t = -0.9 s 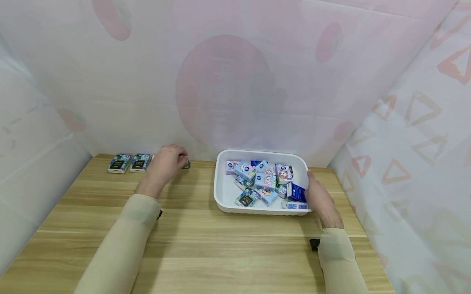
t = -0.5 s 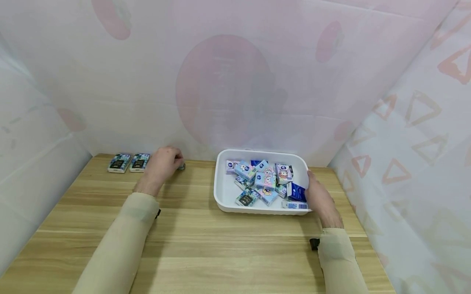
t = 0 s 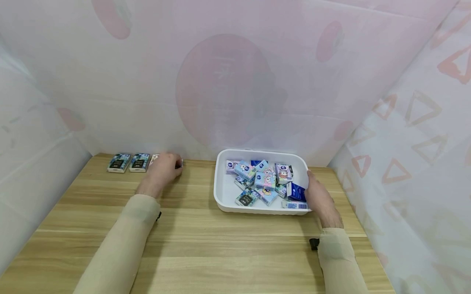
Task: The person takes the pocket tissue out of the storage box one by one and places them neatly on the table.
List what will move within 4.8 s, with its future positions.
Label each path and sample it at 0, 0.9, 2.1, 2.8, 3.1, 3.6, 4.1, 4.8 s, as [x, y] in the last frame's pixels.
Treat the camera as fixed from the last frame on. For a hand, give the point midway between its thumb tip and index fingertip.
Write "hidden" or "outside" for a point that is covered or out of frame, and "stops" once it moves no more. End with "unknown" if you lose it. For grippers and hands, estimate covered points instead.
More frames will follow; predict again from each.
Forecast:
left hand: [176, 168] [176, 167] [176, 168] [198, 166] [210, 169] [228, 180] [240, 193] [247, 201]

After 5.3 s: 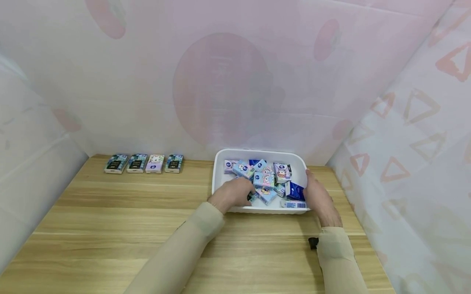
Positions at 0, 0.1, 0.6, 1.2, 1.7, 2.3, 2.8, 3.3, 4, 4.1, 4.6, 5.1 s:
dark floral tissue pack: [251, 197] [251, 197] [251, 194] [245, 187] [232, 175] [216, 164] [204, 157] [198, 164] [200, 166] [200, 167] [201, 166] [201, 161]
left hand: [246, 201] [246, 200] [245, 197] [241, 188] [230, 177] [215, 164] [201, 155] [195, 159] [196, 169] [197, 171] [197, 172] [197, 168]

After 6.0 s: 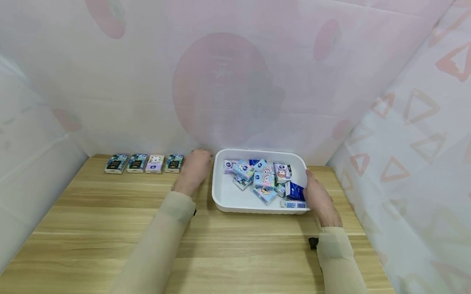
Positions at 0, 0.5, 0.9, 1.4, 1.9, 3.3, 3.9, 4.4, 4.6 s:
light blue cartoon tissue pack: [244, 170] [244, 170] [244, 170] [249, 172] [250, 171] [244, 167] [236, 164] [220, 162] [215, 163]
left hand: [205, 159] [219, 161] [230, 165] [243, 171] [245, 171] [237, 167] [230, 162] [214, 161] [209, 162]

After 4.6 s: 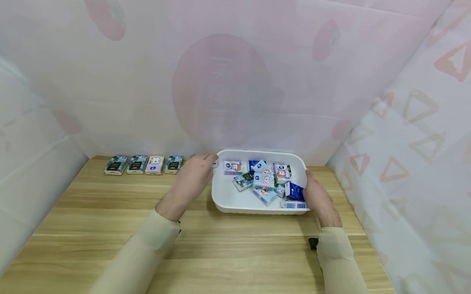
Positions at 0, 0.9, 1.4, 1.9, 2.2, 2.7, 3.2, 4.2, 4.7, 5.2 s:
light blue cartoon tissue pack: [214, 164] [199, 183] [199, 188] [196, 189] [196, 187] [194, 187] stops
left hand: [208, 163] [194, 182] [191, 188] [187, 190] [188, 189] [200, 184] [223, 179] [253, 181] [259, 183] [256, 182]

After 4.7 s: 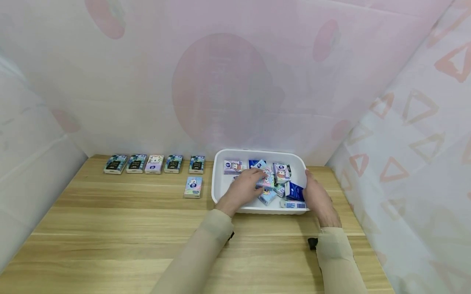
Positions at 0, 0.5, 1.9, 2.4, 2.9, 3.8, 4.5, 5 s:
blue and pink cartoon tissue pack: [266, 180] [265, 179] [239, 168] [219, 164] [199, 165] [172, 176] [172, 183] [172, 183]
left hand: [259, 182] [256, 182] [234, 169] [215, 166] [195, 166] [171, 178] [169, 184] [170, 185]

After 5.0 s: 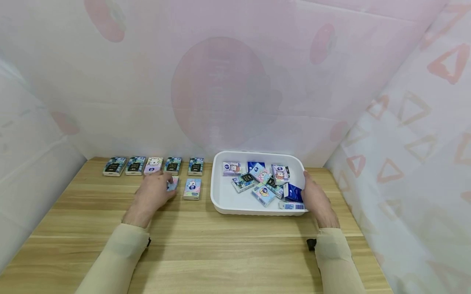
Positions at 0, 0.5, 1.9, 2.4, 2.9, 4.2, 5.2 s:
dark floral tissue pack: [243, 182] [243, 182] [243, 182] [245, 182] [247, 181] [242, 183] [216, 171]
left hand: [169, 187] [170, 187] [226, 178] [235, 181] [237, 183] [236, 188] [209, 174]

